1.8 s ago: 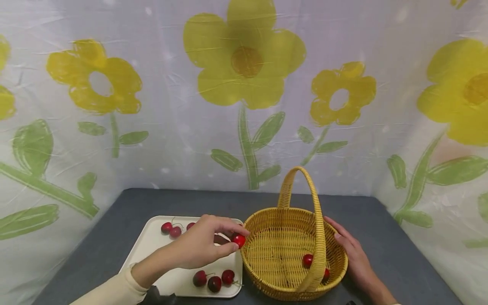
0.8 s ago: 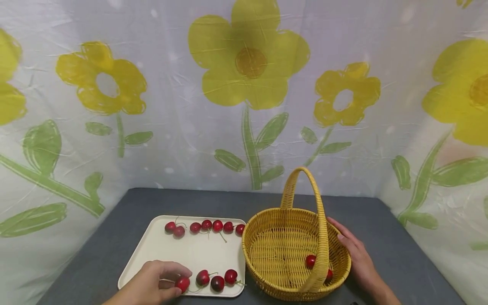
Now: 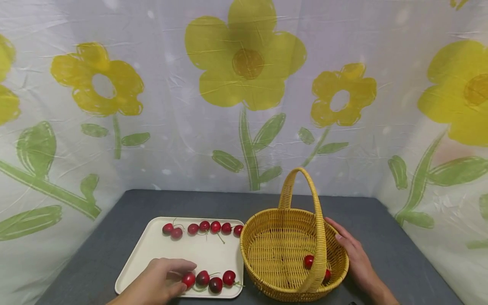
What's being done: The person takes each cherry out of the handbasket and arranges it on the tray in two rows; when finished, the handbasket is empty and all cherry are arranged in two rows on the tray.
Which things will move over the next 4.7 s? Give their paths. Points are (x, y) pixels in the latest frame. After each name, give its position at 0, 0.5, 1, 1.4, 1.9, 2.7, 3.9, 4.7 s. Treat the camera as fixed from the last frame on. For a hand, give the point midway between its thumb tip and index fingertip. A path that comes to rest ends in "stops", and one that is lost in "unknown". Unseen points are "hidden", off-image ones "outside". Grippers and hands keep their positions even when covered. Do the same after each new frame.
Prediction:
red cherry: (309, 262) (309, 262) (309, 262) (309, 262) (310, 262) (311, 262) (301, 253) (274, 250)
left hand: (188, 276) (217, 250) (282, 237) (307, 237) (307, 263) (298, 260) (301, 257) (276, 253)

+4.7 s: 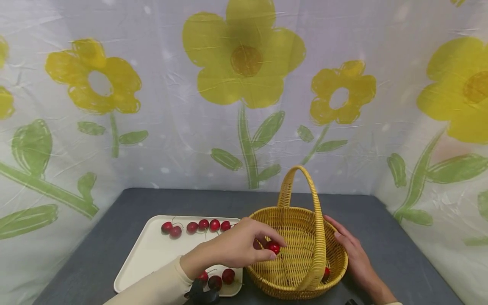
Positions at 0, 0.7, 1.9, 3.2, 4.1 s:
red cherry: (273, 248) (222, 250) (168, 284) (172, 281) (172, 280)
left hand: (275, 252) (224, 248) (169, 284) (172, 276) (176, 265)

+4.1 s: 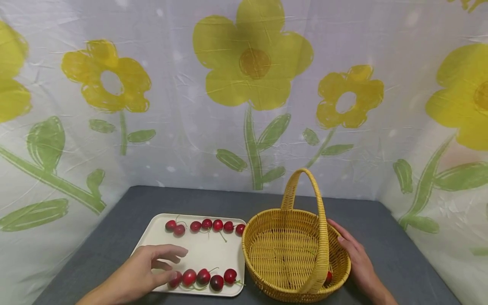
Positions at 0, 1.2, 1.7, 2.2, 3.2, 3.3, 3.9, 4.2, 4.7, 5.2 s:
red cherry: (329, 277) (329, 277) (329, 277) (327, 282) (313, 265) (311, 265) (299, 258) (285, 254) (261, 254) (217, 252)
left hand: (179, 263) (298, 257) (314, 270) (321, 282) (298, 270) (301, 272) (299, 259) (286, 254) (261, 255) (219, 252)

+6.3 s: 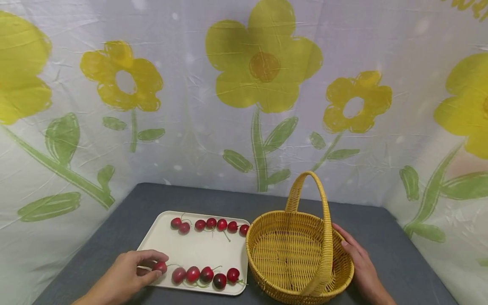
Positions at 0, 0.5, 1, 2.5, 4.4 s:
left hand: (163, 264) (168, 269) (169, 260) (309, 245) unknown

